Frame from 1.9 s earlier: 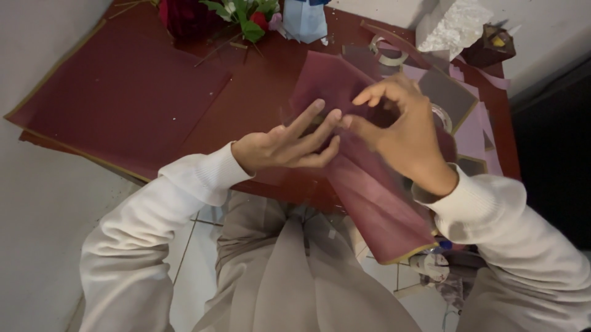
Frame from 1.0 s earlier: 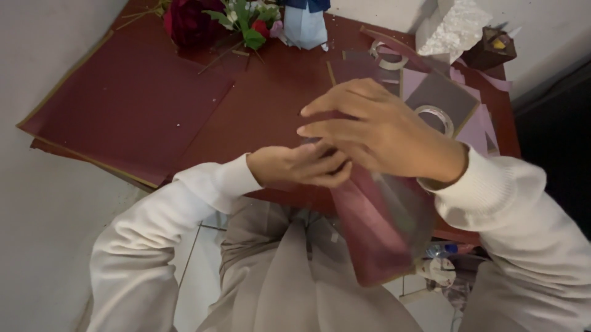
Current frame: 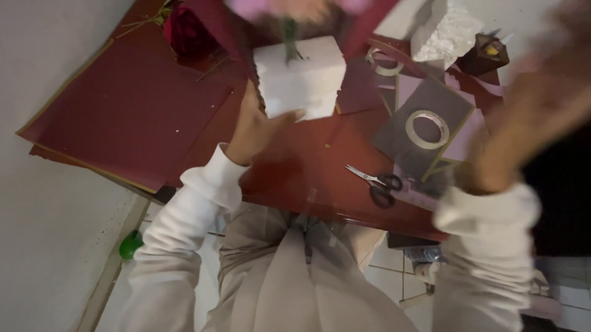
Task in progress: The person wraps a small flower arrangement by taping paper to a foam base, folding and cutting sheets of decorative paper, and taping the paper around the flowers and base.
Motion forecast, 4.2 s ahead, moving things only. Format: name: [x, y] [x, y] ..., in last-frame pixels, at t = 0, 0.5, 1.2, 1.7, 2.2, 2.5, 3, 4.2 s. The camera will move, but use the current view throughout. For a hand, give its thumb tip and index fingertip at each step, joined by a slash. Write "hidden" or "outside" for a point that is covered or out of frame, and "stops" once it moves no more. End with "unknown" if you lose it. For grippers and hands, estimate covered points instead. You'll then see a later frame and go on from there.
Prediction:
flower bouquet on white foam base with maroon wrap: [295, 46] [264, 54] [286, 78] [315, 69] [298, 115] stops
left hand: [303, 112]/[279, 72] [287, 121]/[296, 83] [323, 128]/[313, 102] [362, 146]/[294, 112] [337, 165]/[353, 125] [336, 156]/[349, 129] stops
right hand: [535, 63]/[574, 39] [323, 149]/[398, 77] [328, 144]/[423, 114] [368, 124]/[415, 95] [332, 159]/[366, 134] [334, 155]/[368, 126] [364, 135]/[363, 137] [356, 138]/[356, 132]

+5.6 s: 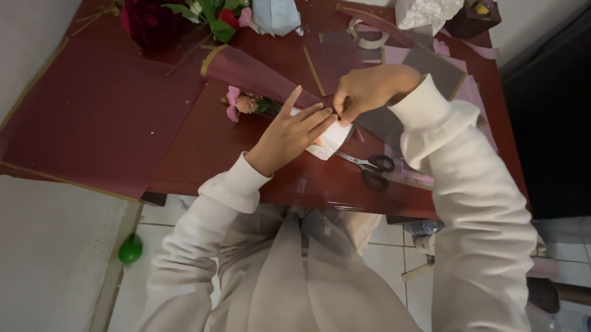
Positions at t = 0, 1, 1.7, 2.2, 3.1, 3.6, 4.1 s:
flower bouquet on white foam base with maroon wrap: [282, 107] [283, 108] [284, 107] [285, 106] [285, 107] [291, 101] [298, 102]
left hand: [326, 142]/[337, 115] [330, 128]/[344, 123] [312, 122]/[341, 126] [328, 129]/[343, 122] [327, 122]/[346, 121] [347, 112]/[356, 110] [345, 103]/[366, 107]
right hand: [343, 127]/[346, 121] [350, 123]/[355, 113] [347, 120]/[368, 110] [349, 114]/[339, 113] [348, 121]/[342, 113] [354, 134]/[357, 124] [344, 135]/[367, 125]

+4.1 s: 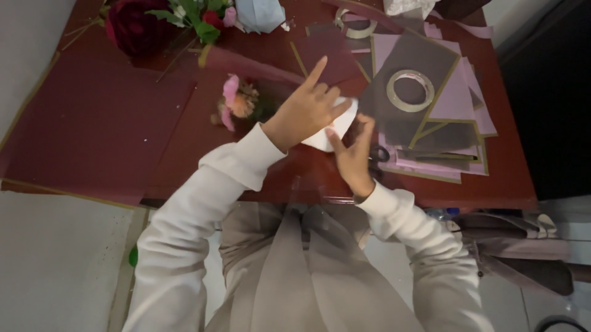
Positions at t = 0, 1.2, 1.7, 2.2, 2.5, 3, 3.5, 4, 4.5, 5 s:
flower bouquet on white foam base with maroon wrap: [282, 100] [339, 84] [283, 64] [315, 53] [347, 50] [279, 93] [276, 92] [272, 103] stops
black-handled scissors: [377, 155] [377, 155] [377, 155] [377, 155] [377, 155] [377, 155] [377, 155] [366, 170] [369, 228] [359, 222]
left hand: [329, 97]/[351, 99] [297, 92]/[346, 110] [359, 75]/[364, 98] [415, 184]/[445, 196] [347, 172]/[347, 155] [320, 130]/[324, 111] [322, 129]/[322, 107] [333, 240]/[320, 234] [334, 231]/[317, 228] [333, 231]/[315, 230]
right hand: [330, 129]/[353, 118] [367, 135]/[424, 123] [337, 124]/[377, 107] [380, 88]/[389, 95] [394, 90]/[383, 81] [328, 102]/[337, 104] [348, 105]/[341, 105] [378, 180]/[371, 161] [378, 246]/[370, 226] [366, 241]/[363, 220]

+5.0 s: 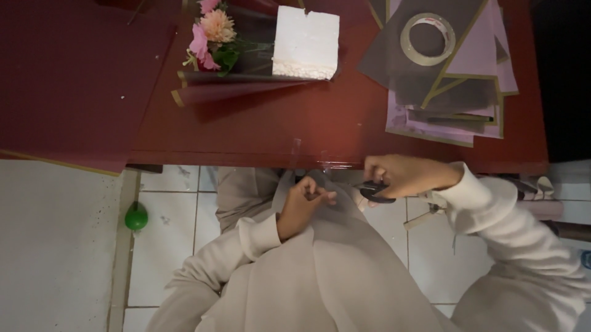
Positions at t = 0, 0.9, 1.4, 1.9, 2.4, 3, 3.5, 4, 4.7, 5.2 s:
flower bouquet on white foam base with maroon wrap: [263, 46] [263, 46] [263, 46] [263, 46] [263, 46] [270, 32] [260, 32] [256, 34] stops
black-handled scissors: [368, 189] [367, 183] [387, 175] [379, 118] stops
left hand: [332, 194]/[313, 193] [333, 194]/[314, 194] [334, 201]/[313, 201] [339, 189]/[321, 185] [350, 161]/[337, 125] [343, 55]/[322, 26] [300, 88]/[306, 60] [317, 105]/[306, 61] [310, 86]/[305, 60] [307, 86]/[304, 63]
right hand: [368, 205]/[365, 184] [363, 193]/[368, 184] [385, 192]/[373, 178] [344, 179]/[340, 158] [368, 126]/[369, 128] [388, 50]/[388, 35] [355, 81]/[338, 80] [323, 75]/[329, 80] [322, 86]/[311, 69] [319, 94]/[308, 89]

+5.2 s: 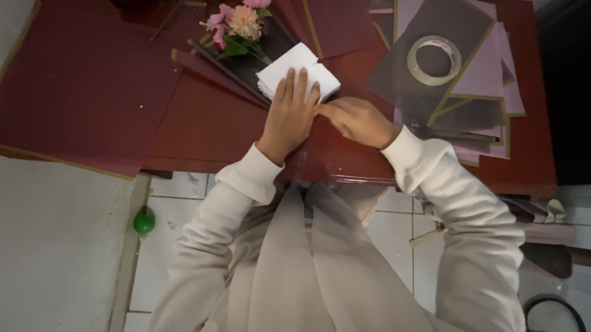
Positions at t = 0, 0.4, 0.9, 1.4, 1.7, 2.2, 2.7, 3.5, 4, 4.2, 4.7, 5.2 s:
flower bouquet on white foam base with maroon wrap: [269, 59] [270, 59] [269, 60] [271, 60] [271, 59] [273, 61] [274, 61] [299, 41] [328, 42] [322, 37] [340, 17] [342, 11]
left hand: [319, 105]/[317, 83] [319, 104]/[318, 83] [318, 109]/[319, 83] [316, 108]/[319, 84] [320, 105]/[314, 83] [327, 115]/[314, 77] [253, 120]/[242, 107] [304, 103]/[224, 41] [306, 102]/[271, 61] [306, 101]/[278, 64] [321, 67]/[294, 8] outside
right hand: [329, 114]/[319, 109] [328, 114]/[313, 106] [322, 104]/[325, 91] [321, 101]/[323, 97] [319, 95]/[324, 85] [331, 60]/[330, 56] [322, 80]/[329, 80] [322, 106]/[334, 56] outside outside [339, 81]/[348, 41] [344, 72]/[362, 41]

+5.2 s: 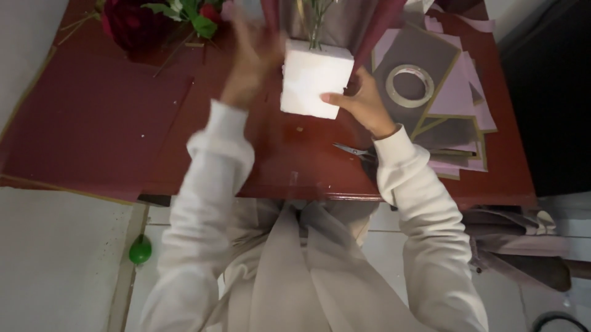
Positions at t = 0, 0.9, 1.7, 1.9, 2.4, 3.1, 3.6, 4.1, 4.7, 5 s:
flower bouquet on white foam base with maroon wrap: [317, 46] [253, 81] stops
roll of clear tape: [410, 86] [391, 54] [330, 52] stops
pink paper sheet with gold edge: hidden hidden [477, 91] [477, 91] [477, 91] [472, 101] [473, 97] [526, 94] [549, 106] [523, 80]
gray translucent sheet with gold edge: [410, 83] [410, 83] [410, 83] [410, 83] [394, 80] [376, 87] stops
pink paper sheet with gold edge: [448, 90] [448, 90] [448, 90] [439, 86] [432, 75] [417, 88] [417, 88] [422, 82] [423, 87] hidden
left hand: [274, 37]/[246, 4] [241, 99]/[224, 92] [209, 83]/[182, 64] [214, 83]/[191, 66] [207, 85]/[193, 73] [208, 83]/[197, 72] [270, 94]/[272, 86] [436, 173]/[452, 110] [470, 117]/[466, 100] [454, 119]/[455, 104]
right hand: [322, 96]/[337, 70] [385, 73]/[384, 70] [453, 104]/[469, 111] [449, 107]/[454, 104] [440, 89]/[447, 67] [480, 117]/[484, 122] [473, 117]/[477, 129] [548, 99]/[569, 94] outside [566, 83]/outside

